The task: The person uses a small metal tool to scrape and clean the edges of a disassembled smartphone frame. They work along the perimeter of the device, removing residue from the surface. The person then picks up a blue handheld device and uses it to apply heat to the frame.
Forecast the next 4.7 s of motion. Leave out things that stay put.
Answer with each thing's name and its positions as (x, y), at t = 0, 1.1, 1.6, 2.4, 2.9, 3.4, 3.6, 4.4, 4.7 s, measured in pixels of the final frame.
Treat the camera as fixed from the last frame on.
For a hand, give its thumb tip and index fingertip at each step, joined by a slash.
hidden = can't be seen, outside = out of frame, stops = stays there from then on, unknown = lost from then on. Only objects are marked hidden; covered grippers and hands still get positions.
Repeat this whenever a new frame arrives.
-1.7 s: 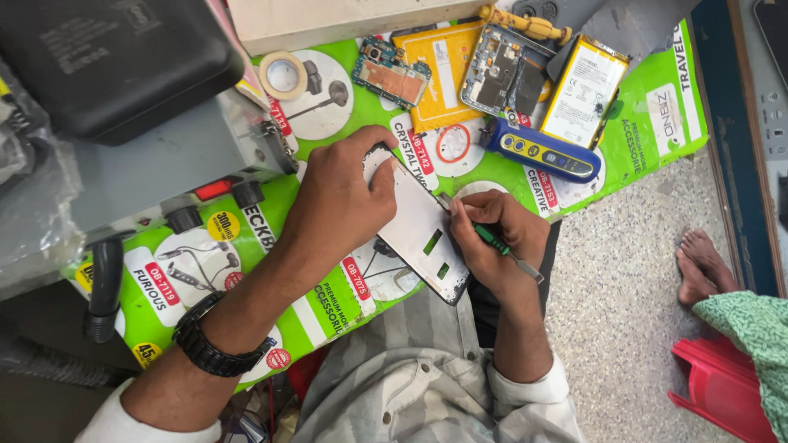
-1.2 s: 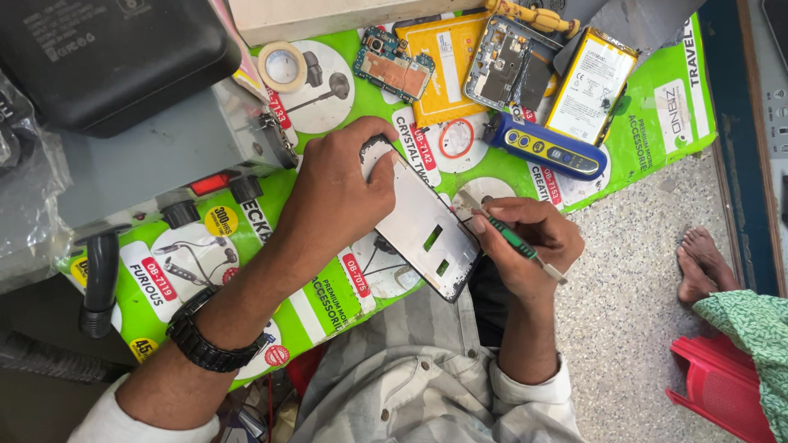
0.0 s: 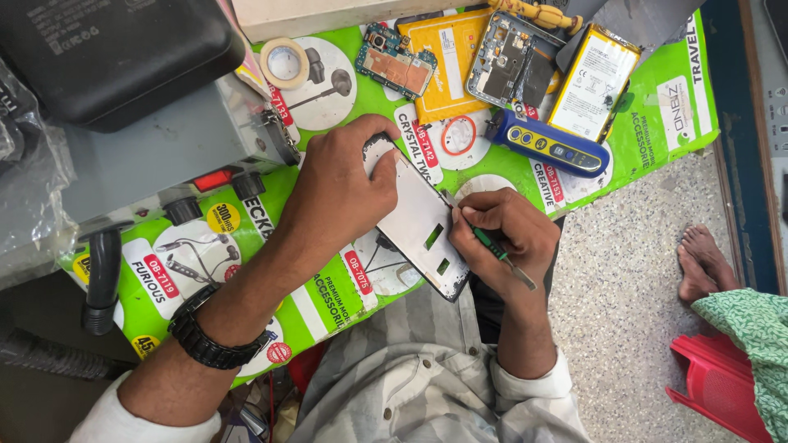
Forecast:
silver smartphone frame with black edges: (415, 218) (434, 208) (435, 213) (439, 218) (437, 216) (436, 217) (436, 210) (395, 178) (398, 178)
green-handled metal pry tool: (490, 244) (531, 238) (529, 244) (527, 248) (527, 242) (522, 250) (537, 247) (523, 224) (521, 227)
left hand: (391, 156)/(392, 138) (430, 163)/(437, 133) (436, 172)/(444, 138) (442, 174)/(454, 141) (440, 170)/(450, 141) (440, 171)/(452, 142) (435, 162)/(441, 123) (392, 183)/(452, 151) (389, 168)/(444, 141)
right hand: (457, 218)/(479, 226) (473, 226)/(518, 213) (477, 228)/(515, 224) (478, 223)/(510, 225) (479, 222)/(512, 223) (484, 218)/(508, 227) (491, 218)/(520, 224) (462, 196)/(500, 204) (471, 196)/(502, 199)

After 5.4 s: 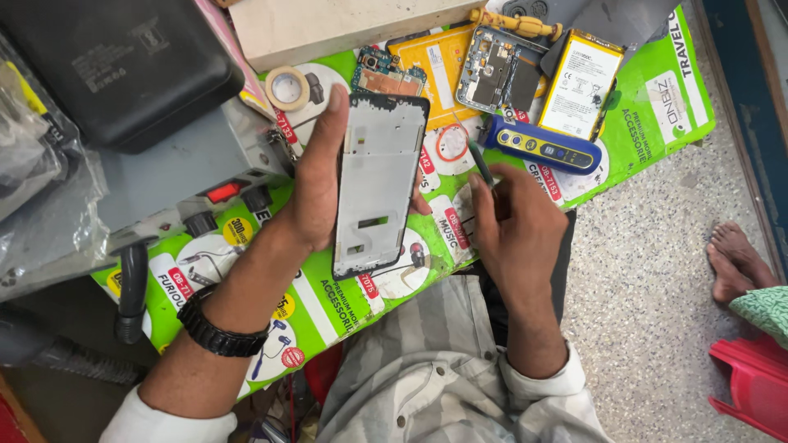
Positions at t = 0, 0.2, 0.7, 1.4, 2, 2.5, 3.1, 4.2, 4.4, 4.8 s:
silver smartphone frame with black edges: (378, 185) (366, 185) (360, 194) (373, 210) (379, 213) (388, 224) (394, 230) (348, 283) stops
green-handled metal pry tool: (480, 165) (461, 146) stops
blue and yellow handheld device: (543, 145) (543, 145) (573, 183) (448, 287) (447, 273) (451, 270) (451, 265) stops
left hand: (327, 95)/(417, 140) (317, 89)/(412, 135) (350, 88)/(410, 157) (378, 120)/(435, 130) (397, 157)/(404, 105) (406, 192)/(424, 121) (402, 197)/(431, 128) (405, 203)/(436, 133) stops
right hand: (478, 185)/(495, 173) (497, 169)/(529, 150) (526, 188)/(576, 172) (423, 283)/(409, 257) (420, 279)/(413, 240) (424, 278)/(420, 245) (427, 275)/(424, 243) (429, 270)/(431, 238) (429, 267)/(433, 237) (427, 273)/(426, 243)

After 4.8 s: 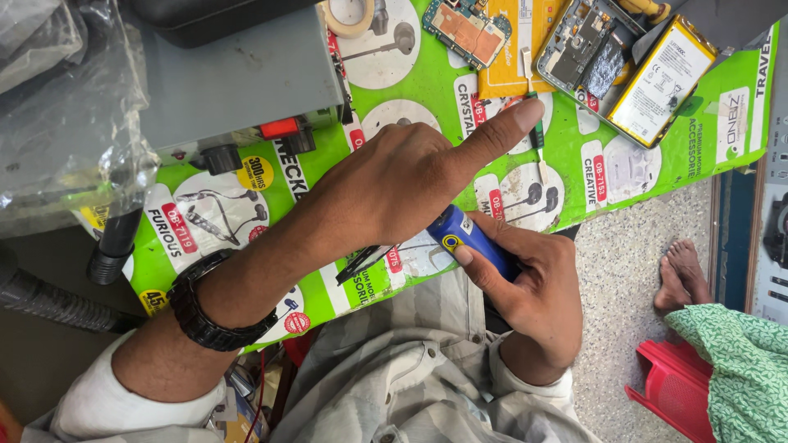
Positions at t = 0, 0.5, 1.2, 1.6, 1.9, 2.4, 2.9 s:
right hand: (461, 256)/(463, 222) (465, 255)/(470, 220) (466, 255)/(469, 218) (468, 251)/(473, 218) (472, 246)/(472, 215) (467, 252)/(466, 218) (476, 247)/(473, 215)

